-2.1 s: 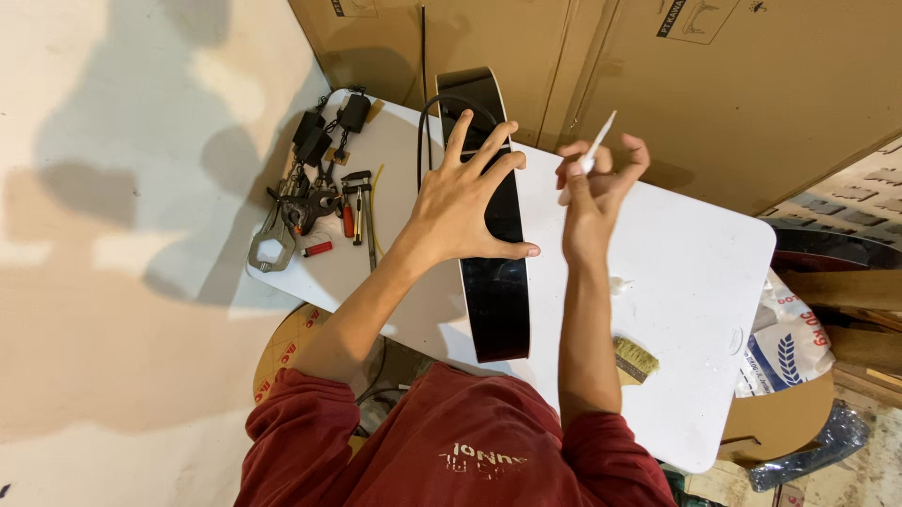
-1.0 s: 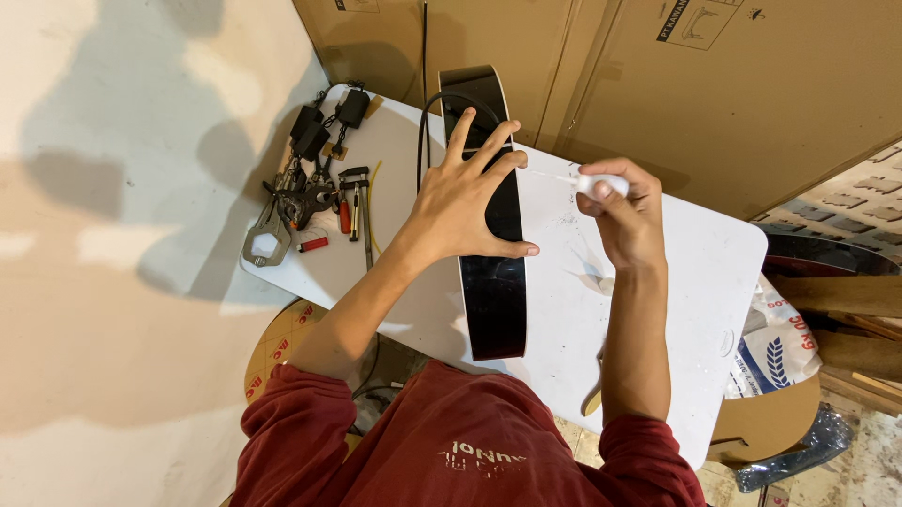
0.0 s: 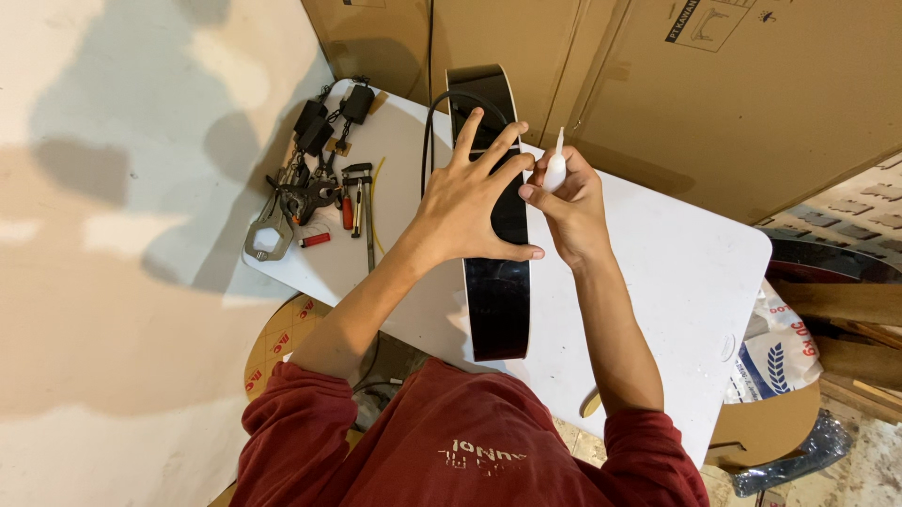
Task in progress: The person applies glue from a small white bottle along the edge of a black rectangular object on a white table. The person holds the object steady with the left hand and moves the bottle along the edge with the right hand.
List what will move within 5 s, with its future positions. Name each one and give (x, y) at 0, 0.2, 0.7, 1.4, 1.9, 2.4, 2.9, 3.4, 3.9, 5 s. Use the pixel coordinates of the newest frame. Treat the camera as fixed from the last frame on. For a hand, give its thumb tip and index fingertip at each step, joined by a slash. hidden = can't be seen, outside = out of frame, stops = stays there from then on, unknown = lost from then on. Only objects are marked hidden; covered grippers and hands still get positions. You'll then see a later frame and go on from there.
small white glue bottle: (555, 169) (555, 168) (550, 170) (557, 183) (604, 176) (605, 174) (604, 171) (604, 171) (606, 173) (548, 186)
right hand: (520, 186)/(541, 165) (525, 186)/(544, 166) (527, 186)/(536, 170) (556, 188)/(558, 166) (620, 179)/(607, 162) (605, 178)/(598, 162) (606, 175)/(599, 161) (605, 173)/(598, 159) (604, 176)/(599, 163) (519, 203)/(557, 180)

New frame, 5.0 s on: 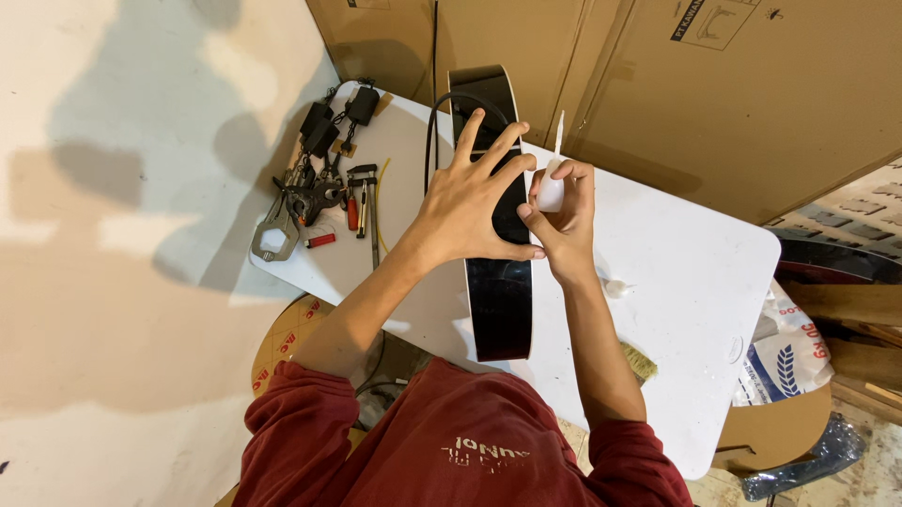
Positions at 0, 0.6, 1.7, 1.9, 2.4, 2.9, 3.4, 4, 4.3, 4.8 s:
small white glue bottle: (551, 184) (547, 184) (583, 187) (614, 185) stops
right hand: (523, 202)/(560, 178) (524, 200)/(557, 173) (583, 189)/(596, 164) (605, 185)/(615, 169) (607, 197)/(597, 186) stops

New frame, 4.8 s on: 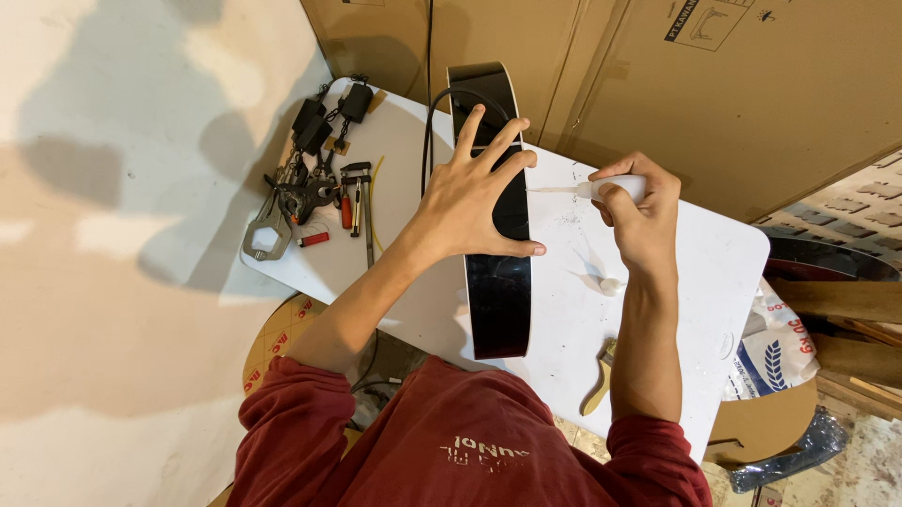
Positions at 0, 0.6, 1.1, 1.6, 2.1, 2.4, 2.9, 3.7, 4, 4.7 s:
small white glue bottle: (613, 187) (613, 186) (645, 175) (642, 187) (645, 183) (639, 181) (634, 181) (623, 178) (616, 179) (572, 178)
right hand: (603, 189)/(592, 178) (602, 188)/(593, 176) (640, 181)/(634, 164) (630, 188)/(642, 171) (635, 184)/(654, 167) (626, 183)/(645, 165) (624, 182)/(641, 166) (612, 183)/(631, 164) (604, 183)/(623, 164) (563, 179)/(584, 166)

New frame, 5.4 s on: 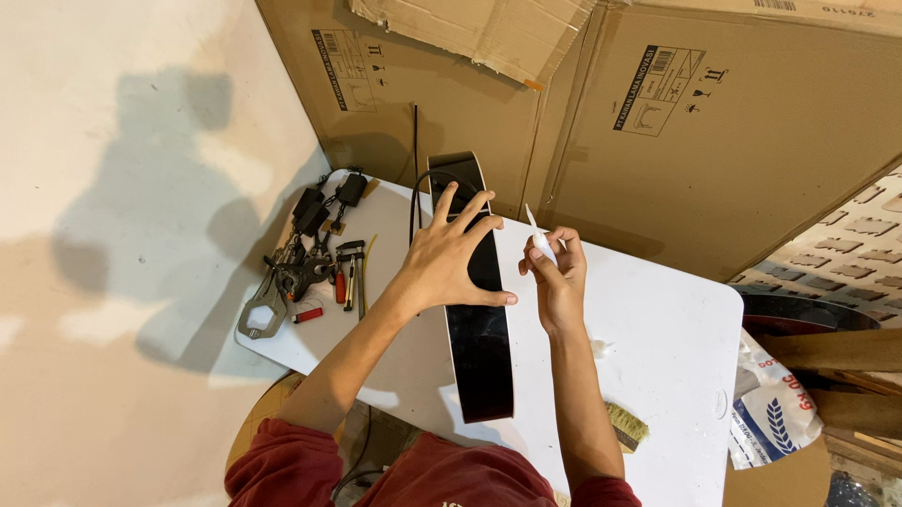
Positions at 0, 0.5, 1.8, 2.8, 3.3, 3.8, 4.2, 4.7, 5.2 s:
small white glue bottle: (543, 246) (526, 255) hidden hidden hidden hidden hidden hidden hidden
black round white-edged casing with cable: (474, 289) (475, 289) (480, 285) (457, 268) (450, 269) (456, 276) stops
left hand: (511, 307)/(499, 229) (511, 307)/(499, 231) (527, 304)/(491, 193) (476, 353)/(432, 241) (456, 365)/(419, 262) (464, 371)/(436, 279) (462, 336)/(435, 277) (492, 243)/(495, 192) (491, 267)/(501, 203)
right hand: (533, 249)/(550, 239) (518, 255)/(534, 245) (510, 403)/(499, 397) (501, 371)/(494, 373) (491, 361)/(491, 362) (481, 335)/(493, 341) stops

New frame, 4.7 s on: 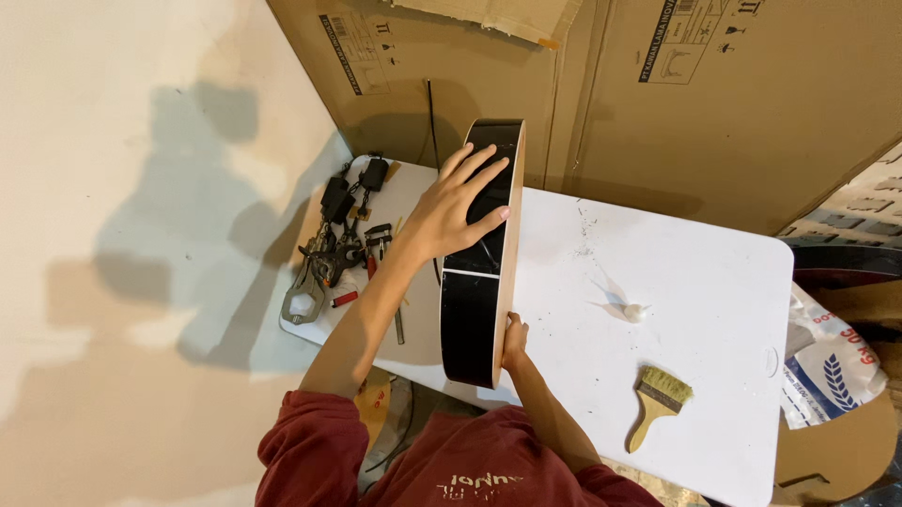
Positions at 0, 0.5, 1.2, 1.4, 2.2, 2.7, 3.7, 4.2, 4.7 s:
small white glue bottle: hidden hidden hidden hidden (531, 281) (531, 268) (520, 264) (535, 223) (535, 214)
left hand: (510, 216)/(510, 164) (511, 240)/(517, 175) (501, 229)/(496, 173) (505, 222)/(504, 166) (499, 208)/(503, 168) (484, 297)/(478, 259) (498, 225)/(489, 171) (504, 211)/(494, 173) (507, 203)/(497, 157)
right hand: (511, 309)/(523, 321) (510, 310)/(522, 318) (533, 307)/(530, 308) (537, 305)/(536, 307) (478, 304)/(524, 282) (475, 290)/(520, 267) (469, 296)/(510, 263) (505, 239)/(521, 222) (507, 228)/(522, 212)

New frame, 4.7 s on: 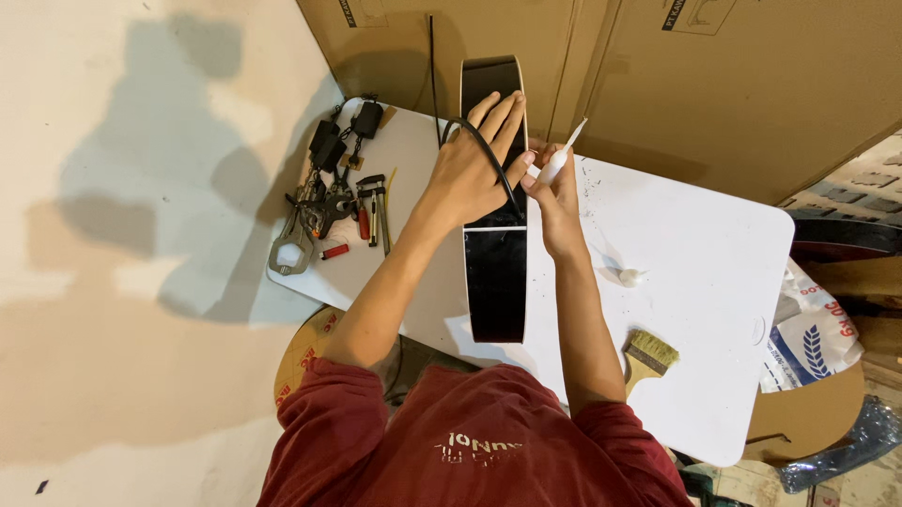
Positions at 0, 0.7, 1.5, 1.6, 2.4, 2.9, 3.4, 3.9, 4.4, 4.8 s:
small white glue bottle: (554, 165) (550, 158) (545, 148) (543, 148) (553, 157) (544, 161) (559, 166) (549, 168) (549, 164) (555, 152)
left hand: (524, 150)/(517, 96) (521, 152)/(533, 108) (514, 148)/(516, 96) (511, 149)/(515, 97) (518, 158)/(517, 103) (515, 164)/(506, 94) (526, 167)/(535, 100) (521, 159)/(520, 99) (535, 204)/(525, 127) (532, 209)/(520, 142)
right hand: (522, 179)/(539, 162) (521, 170)/(534, 153) (513, 161)/(532, 149) (512, 162)/(527, 148) (522, 167)/(543, 154) (515, 168)/(534, 158) (526, 170)/(544, 164) (520, 170)/(534, 168) (524, 172)/(531, 159) (527, 166)/(542, 154)

